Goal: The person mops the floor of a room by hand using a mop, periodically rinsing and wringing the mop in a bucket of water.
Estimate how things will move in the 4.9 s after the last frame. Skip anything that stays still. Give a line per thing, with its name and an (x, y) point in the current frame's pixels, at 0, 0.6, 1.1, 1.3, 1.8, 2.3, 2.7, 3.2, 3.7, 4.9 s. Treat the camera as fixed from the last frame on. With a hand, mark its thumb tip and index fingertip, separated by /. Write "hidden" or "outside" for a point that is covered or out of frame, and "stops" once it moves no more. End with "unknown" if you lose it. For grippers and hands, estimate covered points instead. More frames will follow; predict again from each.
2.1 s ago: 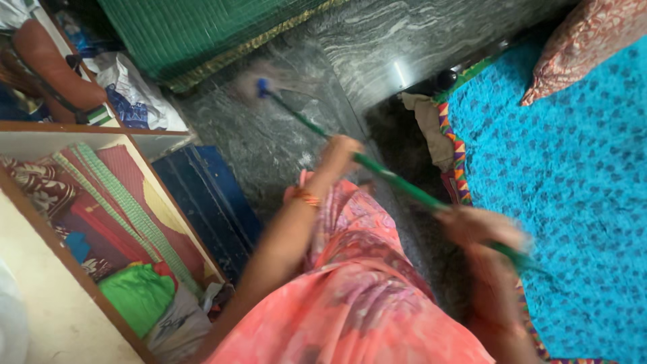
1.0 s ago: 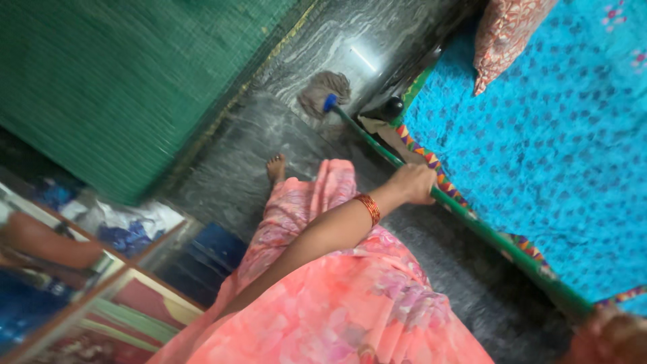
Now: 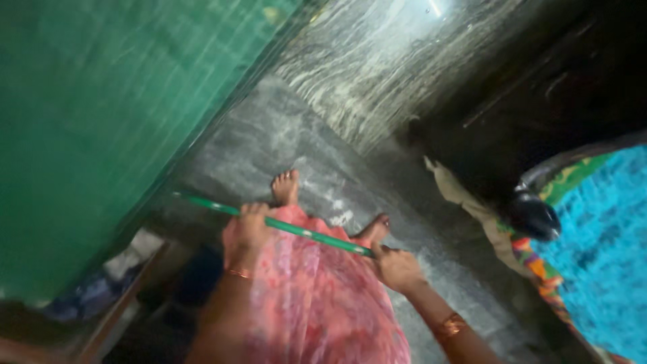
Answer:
green-handled string mop: (273, 223) (347, 121) (454, 126) (401, 214) outside outside outside hidden hidden outside
left hand: (272, 220)/(271, 211) (349, 122)/(358, 115) (442, 175)/(445, 166) (416, 256)/(417, 240) outside/(387, 360) outside outside outside outside outside
right hand: (364, 259)/(376, 249) (376, 233)/(378, 236) (434, 321)/(419, 331) outside outside unknown

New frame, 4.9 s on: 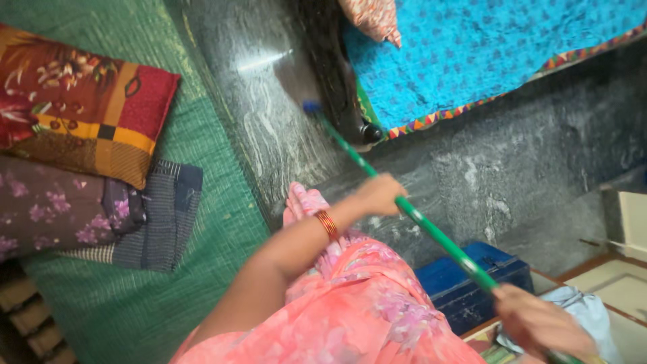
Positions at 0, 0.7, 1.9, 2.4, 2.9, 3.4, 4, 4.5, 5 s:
green-handled string mop: (394, 195) (304, 34) outside outside outside outside outside outside outside
left hand: (396, 206)/(395, 202) (307, 79)/(297, 55) outside outside outside outside outside outside outside
right hand: (513, 350)/(519, 337) (386, 92)/(393, 96) outside outside outside outside outside outside outside

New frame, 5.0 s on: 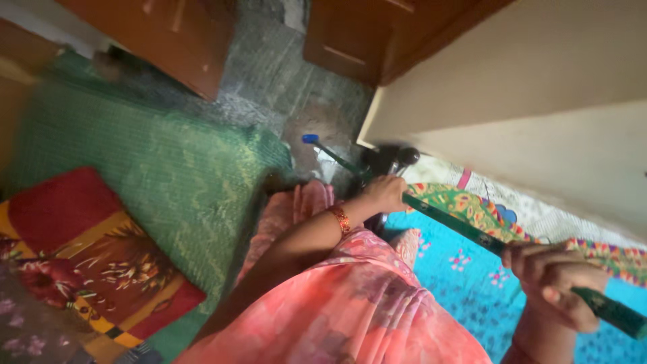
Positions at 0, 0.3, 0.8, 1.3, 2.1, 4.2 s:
green-handled string mop: (414, 202) (328, 160) (163, 120) (180, 138) (270, 142) (390, 234)
brown wooden door panel: (167, 35) (167, 35) (167, 35) outside outside outside
left hand: (406, 205)/(403, 194) (325, 162)/(321, 156) (92, 36)/(7, 9) (116, 29)/outside (296, 143)/(288, 147) outside
right hand: (547, 299)/(554, 296) (422, 205)/(429, 205) (216, 163)/(224, 164) (262, 205)/(271, 202) (315, 202)/(325, 208) outside

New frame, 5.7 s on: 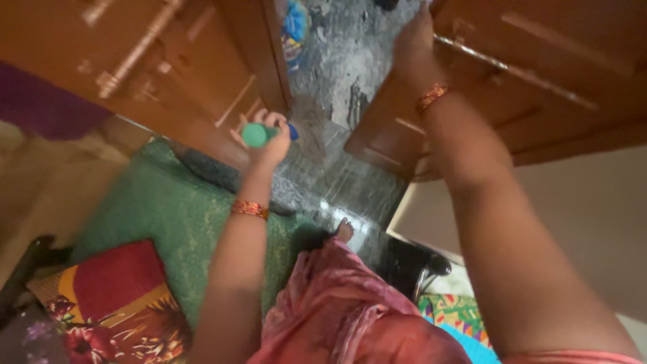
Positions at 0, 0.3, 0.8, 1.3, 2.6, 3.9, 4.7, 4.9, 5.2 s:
green-handled string mop: (271, 132) (315, 152) (343, 211) (355, 216) (388, 91) outside (485, 79) (473, 64) (450, 64)
brown wooden door panel: (526, 86) (531, 91) (520, 208) (520, 208) (520, 208) hidden hidden hidden hidden
left hand: (285, 125)/(284, 123) (311, 142)/(312, 138) (355, 209)/(339, 194) (354, 202)/(352, 199) (381, 117)/(371, 122) outside (547, 22)/(543, 27) (508, 27)/(501, 31) (453, 50)/(445, 50)
right hand: (392, 54)/(398, 38) (382, 113)/(386, 107) (389, 279)/(410, 252) (388, 297)/(408, 313) (470, 78)/(469, 111) (505, 51)/(515, 44) (450, 64)/(448, 71) (450, 66)/(445, 71) (450, 65)/(442, 69)

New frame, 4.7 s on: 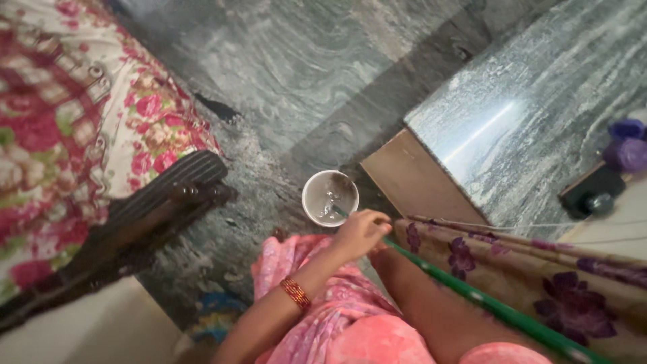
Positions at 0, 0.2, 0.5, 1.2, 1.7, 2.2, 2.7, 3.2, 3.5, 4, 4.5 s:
green-handled string mop: (399, 251) (371, 240) (360, 260) (351, 254) (350, 258) (357, 237) (355, 266) (335, 261) (362, 257) (358, 273) (351, 235)
left hand: (391, 229)/(389, 220) (361, 228)/(358, 225) (343, 243)/(338, 243) (341, 230)/(339, 233) (348, 245)/(350, 247) (313, 199)/(329, 199) (336, 193)/(340, 192) (341, 199)/(337, 195) (352, 163)/(346, 154) (357, 187)/(349, 182) (358, 171)/(354, 166)
right hand: (349, 230)/(354, 230) (353, 237)/(355, 239) (364, 266)/(369, 286) (367, 261)/(357, 272) (345, 212)/(338, 221) (361, 209)/(341, 205) (359, 228)/(337, 232) (322, 228)/(335, 212) (366, 229)/(356, 235) (360, 232)/(345, 235) (333, 225)/(364, 199)

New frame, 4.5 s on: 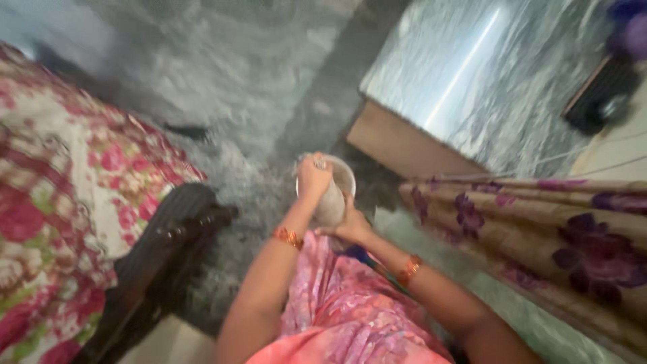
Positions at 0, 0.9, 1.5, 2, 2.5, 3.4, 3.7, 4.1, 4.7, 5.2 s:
green-handled string mop: (344, 233) (372, 277) (334, 220) (398, 250) (340, 231) (394, 222) (391, 313) (328, 227) (335, 197) (428, 309)
left hand: (330, 162)/(325, 158) (262, 162)/(286, 168) (323, 144)/(321, 158) (334, 357)/(375, 293) (289, 119)/(302, 147) (324, 234)/(296, 138) outside/(306, 319) (273, 121)/(287, 151) (318, 135)/(320, 148) (371, 343)/(388, 309)
right hand: (320, 230)/(347, 189) (393, 325)/(356, 185) (320, 227)/(340, 186) (396, 207)/(383, 189) (330, 257)/(336, 162) (414, 249)/(371, 190) (403, 304)/(346, 222) (312, 255)/(332, 166) (329, 217)/(353, 172) (484, 336)/(349, 262)

